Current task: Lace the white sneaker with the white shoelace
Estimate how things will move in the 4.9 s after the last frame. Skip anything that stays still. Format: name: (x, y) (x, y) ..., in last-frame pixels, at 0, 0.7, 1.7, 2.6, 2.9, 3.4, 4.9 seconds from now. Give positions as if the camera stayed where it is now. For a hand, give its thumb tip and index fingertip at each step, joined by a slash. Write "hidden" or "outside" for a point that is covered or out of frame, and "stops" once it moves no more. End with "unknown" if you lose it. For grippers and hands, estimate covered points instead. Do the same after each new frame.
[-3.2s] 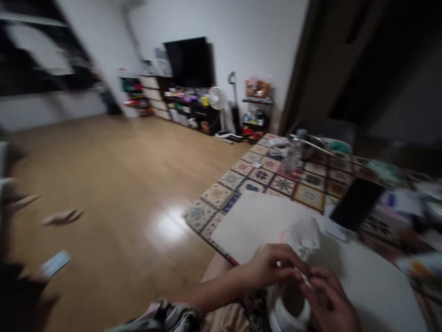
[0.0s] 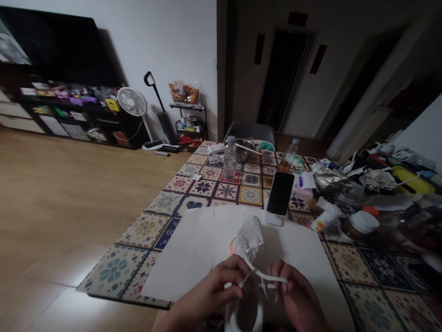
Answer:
white shoelace: (258, 273) (260, 278) (249, 283) (250, 282) (251, 283) (252, 285) (250, 278)
left hand: (244, 295)/(245, 304) (259, 302)/(263, 277) (252, 290)/(249, 296) (218, 257)/(220, 256) (225, 281)/(224, 289) (232, 275)/(228, 280) (253, 284)/(250, 285)
right hand: (293, 283)/(286, 297) (278, 290)/(273, 290) (256, 294)/(247, 292) (292, 293)/(287, 311) (267, 292)/(266, 304) (277, 296)/(274, 303) (252, 288)/(250, 286)

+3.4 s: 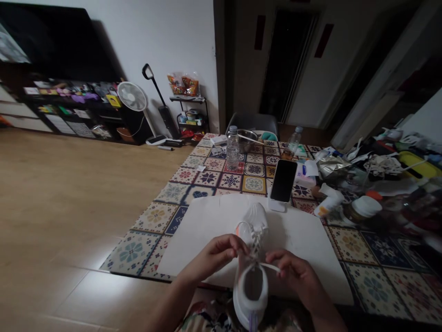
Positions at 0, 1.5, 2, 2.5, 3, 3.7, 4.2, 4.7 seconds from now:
white shoelace: (256, 262) (254, 257) (255, 254) (254, 258) (254, 253) (249, 259) (247, 260) (255, 269)
left hand: (237, 253)/(234, 259) (257, 260)/(255, 262) (258, 257)/(250, 263) (254, 250)/(244, 257) (246, 235)/(240, 236) (247, 266)/(251, 261) (249, 275)/(252, 265) (248, 277)/(254, 265)
right hand: (279, 271)/(277, 278) (256, 265)/(254, 263) (256, 260)/(254, 263) (261, 274)/(255, 274) (264, 285)/(263, 289) (256, 260)/(249, 260) (253, 260)/(248, 268) (281, 317)/(277, 308)

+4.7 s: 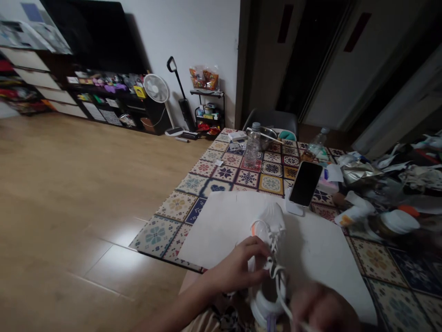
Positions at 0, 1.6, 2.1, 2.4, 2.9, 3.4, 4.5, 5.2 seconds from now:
white shoelace: (275, 269) (271, 260) (272, 262) (274, 267) (279, 257) (281, 264) (278, 249) (276, 261)
left hand: (267, 276)/(273, 265) (221, 248)/(220, 253) (220, 251)/(216, 254) (222, 258)/(215, 261) (282, 271)/(274, 248) (282, 275)/(278, 261) (286, 269)/(288, 270) (279, 255)/(275, 256)

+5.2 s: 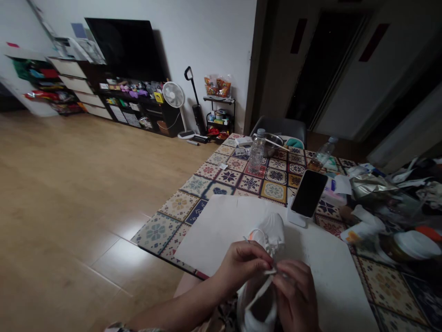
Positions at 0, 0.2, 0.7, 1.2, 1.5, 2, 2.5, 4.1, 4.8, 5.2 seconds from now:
left hand: (273, 265)/(269, 266) (247, 229)/(244, 231) (244, 244)/(247, 237) (247, 268)/(248, 276) (251, 280)/(247, 280) (271, 280)/(270, 273) (275, 281)/(265, 277) (269, 251)/(259, 259) (260, 289)/(264, 278) (268, 291)/(271, 291)
right hand: (280, 286)/(272, 285) (315, 291)/(307, 293) (301, 298)/(293, 307) (286, 295)/(283, 296) (299, 302)/(294, 310) (272, 275)/(269, 277) (276, 273)/(271, 277) (271, 305)/(270, 303) unknown

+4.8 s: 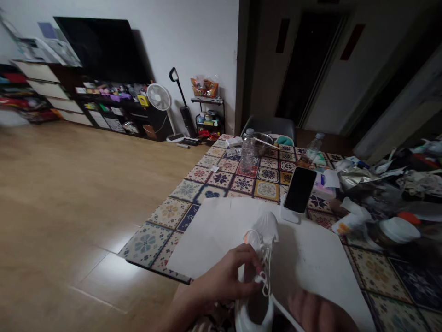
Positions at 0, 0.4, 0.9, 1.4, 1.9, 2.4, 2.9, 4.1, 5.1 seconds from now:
white shoelace: (266, 281) (267, 281) (266, 271) (263, 277) (269, 283) (266, 276) (267, 274) (263, 275) (264, 270)
left hand: (257, 292)/(261, 281) (265, 294)/(268, 294) (256, 285)/(254, 288) (218, 257)/(219, 257) (275, 292)/(266, 290) (272, 287)/(269, 293) (266, 273)/(256, 274) (240, 271)/(241, 278) (266, 281)/(265, 265)

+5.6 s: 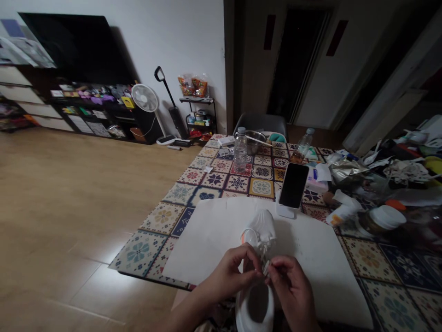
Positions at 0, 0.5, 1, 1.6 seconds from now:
left hand: (264, 276)/(257, 277) (265, 272)/(264, 275) (266, 271)/(260, 265) (265, 252)/(254, 246)
right hand: (269, 271)/(266, 270) (267, 276)/(268, 279) (266, 283)/(255, 280) (266, 298)/(265, 310)

